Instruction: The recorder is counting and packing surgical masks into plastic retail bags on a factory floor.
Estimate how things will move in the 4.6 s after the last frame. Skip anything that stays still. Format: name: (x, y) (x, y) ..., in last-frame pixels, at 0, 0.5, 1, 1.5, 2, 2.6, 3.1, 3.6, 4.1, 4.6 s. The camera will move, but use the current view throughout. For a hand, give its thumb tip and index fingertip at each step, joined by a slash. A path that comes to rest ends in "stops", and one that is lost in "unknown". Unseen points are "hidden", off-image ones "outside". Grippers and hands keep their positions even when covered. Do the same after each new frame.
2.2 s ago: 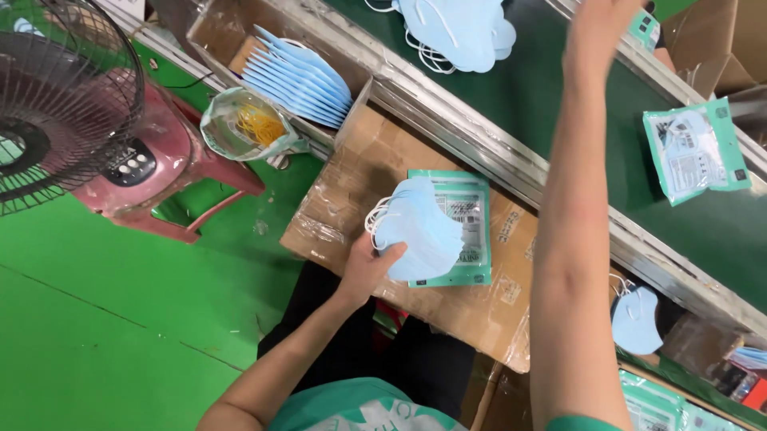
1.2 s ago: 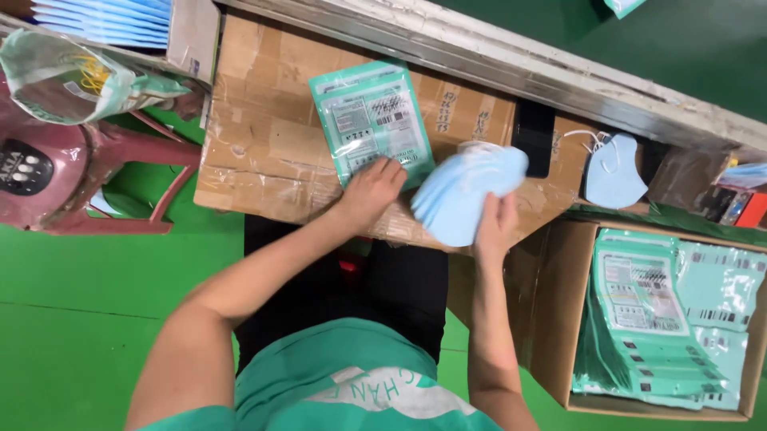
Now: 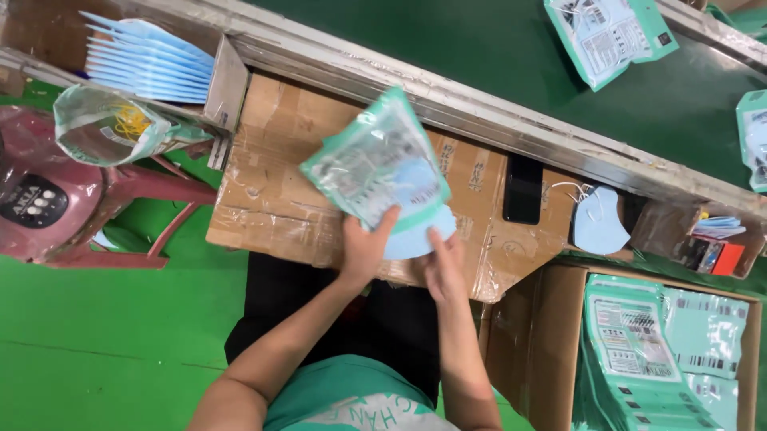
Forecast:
stack of light blue masks: (417, 218) (453, 207) (432, 258) (435, 281) (428, 269) hidden hidden hidden hidden hidden
green plastic retail bag: (378, 165) (449, 188) (439, 247) (440, 272) (432, 262) hidden hidden hidden hidden hidden
stack of light blue masks: hidden hidden hidden hidden outside outside (523, 250) (482, 251) (486, 254) (497, 244)
left hand: (397, 213)/(392, 199) (448, 300)/(452, 296) (409, 228)/(413, 214) (418, 242)/(418, 231) (419, 232)/(419, 225) outside (476, 225)/(496, 200) (460, 275)/(464, 204) (465, 261)/(473, 206) (425, 249)/(424, 221)
right hand: (430, 230)/(436, 217) (467, 232)/(466, 224) (491, 246)/(508, 229) (479, 246)/(476, 241) (446, 259)/(448, 246) (529, 222)/(521, 213) (486, 230)/(514, 206) (467, 259)/(518, 223) (460, 257)/(506, 219) (510, 256)/(514, 244)

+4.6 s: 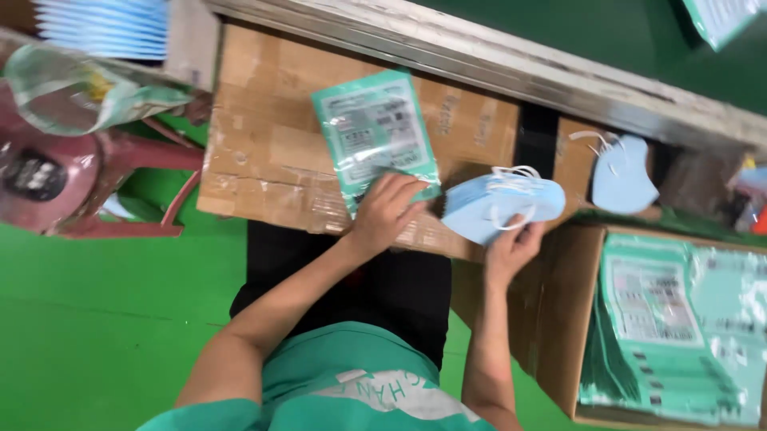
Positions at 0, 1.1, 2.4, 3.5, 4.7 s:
stack of light blue masks: (503, 206) (171, 204) (467, 216) (409, 227) hidden
green plastic retail bag: (376, 139) (343, 178) (350, 162) (409, 170) (399, 232)
left hand: (427, 210)/(426, 180) (180, 214)/(182, 178) (367, 217)/(374, 203) (384, 237)/(371, 226) (399, 255)/(406, 233)
right hand: (517, 219)/(522, 206) (134, 12)/outside (486, 226)/(496, 209) (432, 209)/(440, 198) (426, 236)/(439, 221)

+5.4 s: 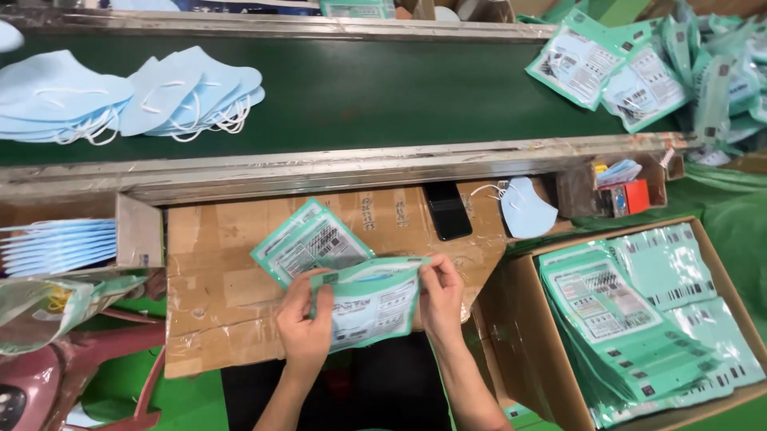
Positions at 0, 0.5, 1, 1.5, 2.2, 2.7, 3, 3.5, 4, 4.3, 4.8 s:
stack of light blue masks: (369, 311) (374, 312) (378, 311) (367, 296) hidden hidden hidden hidden hidden hidden hidden
green plastic retail bag: (366, 303) (371, 304) (378, 303) (369, 286) hidden hidden hidden hidden hidden hidden hidden
stack of light blue masks: (192, 93) (192, 93) (192, 93) (192, 93) (383, 183) (424, 270) (432, 267) (426, 267) (381, 304) (379, 294) (367, 263)
green plastic retail bag: (312, 244) (312, 244) (312, 244) (312, 244) (312, 244) (312, 244) (312, 244) (303, 270) (303, 263) (329, 249) (304, 240)
left hand: (327, 285)/(330, 278) (351, 292)/(350, 283) (360, 300)/(360, 293) (348, 261)/(338, 244) (381, 209)/(389, 186) (401, 300)/(377, 237) (402, 286)/(390, 245) (334, 308)/(336, 290) (331, 296)/(329, 286) (338, 300)/(336, 289) (341, 281)/(335, 271)
right hand: (419, 267)/(419, 268) (405, 269)/(405, 265) (397, 289)/(398, 285) (399, 281)/(399, 267) (421, 235)/(438, 197) (411, 284)/(427, 243) (424, 283)/(426, 258) (426, 260)/(420, 245) (373, 293)/(370, 284) (367, 283)/(371, 268) (379, 275)/(372, 265)

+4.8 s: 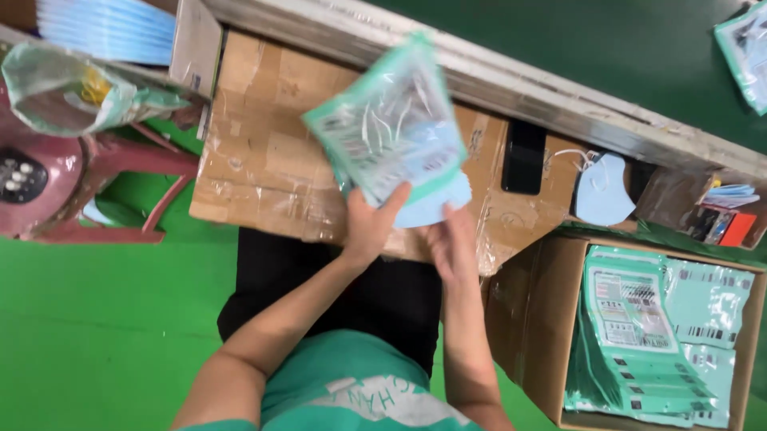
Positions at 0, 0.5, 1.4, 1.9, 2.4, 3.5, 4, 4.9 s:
stack of light blue masks: (425, 180) (404, 184) (424, 237) (413, 202) hidden hidden hidden hidden
green plastic retail bag: (389, 129) (401, 181) (421, 234) (414, 197) hidden hidden hidden hidden
thick stack of light blue masks: hidden hidden hidden hidden hidden (479, 196) (513, 232) (534, 230)
left hand: (411, 193)/(408, 178) (424, 243)/(431, 220) (410, 204)/(405, 200) (402, 158)/(399, 146) unknown
right hand: (448, 204)/(443, 189) (434, 216)/(443, 200) (475, 202)/(475, 198) (446, 214)/(452, 198) (593, 180)/(592, 159) (471, 220)/(514, 175) (509, 248)/(532, 223) (519, 233)/(558, 201)

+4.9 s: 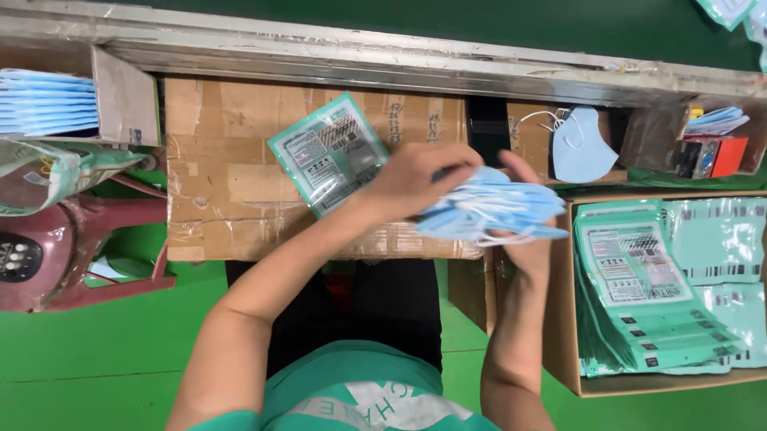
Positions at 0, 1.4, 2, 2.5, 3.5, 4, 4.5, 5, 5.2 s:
thick stack of light blue masks: (491, 210) (444, 195) (393, 171) (393, 186) (394, 187) (400, 183) (569, 183) (437, 175) (428, 154)
small stack of light blue masks: hidden hidden hidden hidden hidden hidden (455, 168) (457, 123) (457, 123)
left hand: (465, 167)/(475, 156) (429, 218)/(420, 156) (356, 181)/(382, 174) (361, 189)/(382, 185) (359, 190)/(386, 186) (364, 190)/(390, 187) (440, 177)/(420, 154) (422, 200)/(398, 150) (418, 191)/(384, 132)
right hand: (487, 213)/(518, 171) (424, 220)/(430, 182) (453, 206)/(460, 178) (435, 215)/(442, 199) (420, 216)/(427, 196) (418, 203)/(441, 177) (570, 215)/(601, 200) (426, 202)/(446, 161) (419, 177)/(439, 138)

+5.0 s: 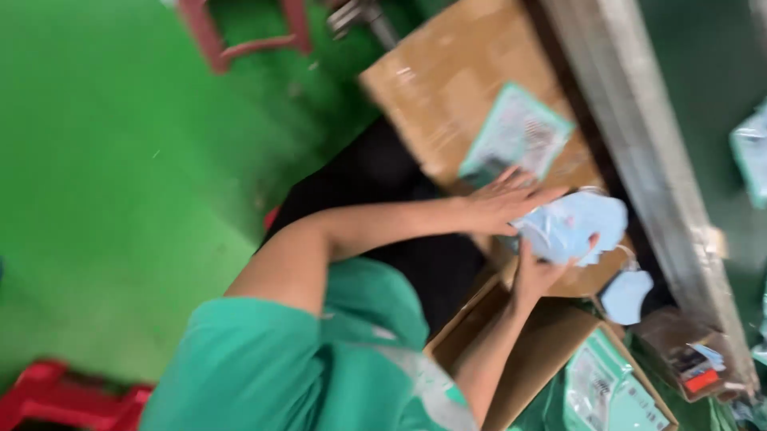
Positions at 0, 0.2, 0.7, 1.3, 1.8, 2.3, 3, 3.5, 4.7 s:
thick stack of light blue masks: (557, 231) (560, 210) (566, 215) (560, 202) (518, 203) (537, 193) (560, 169) hidden (729, 207)
green plastic retail bag: (518, 141) (518, 141) (518, 141) (540, 97) (547, 127) (669, 152) (639, 133) (760, 225) outside
left hand: (517, 232)/(556, 186) (518, 222)/(560, 164) (532, 216)/(560, 173) (507, 149)/(516, 144) (518, 177)/(527, 172) (536, 194)/(548, 178) (544, 173)/(543, 157) (673, 219)/(721, 202) outside
right hand: (524, 238)/(579, 231) (532, 215)/(575, 208) (561, 228)/(577, 223) (580, 215)/(576, 217) (540, 198)/(550, 190) (555, 196)/(567, 194) (544, 202)/(546, 188) (596, 232)/(623, 221) (745, 231)/(757, 224)

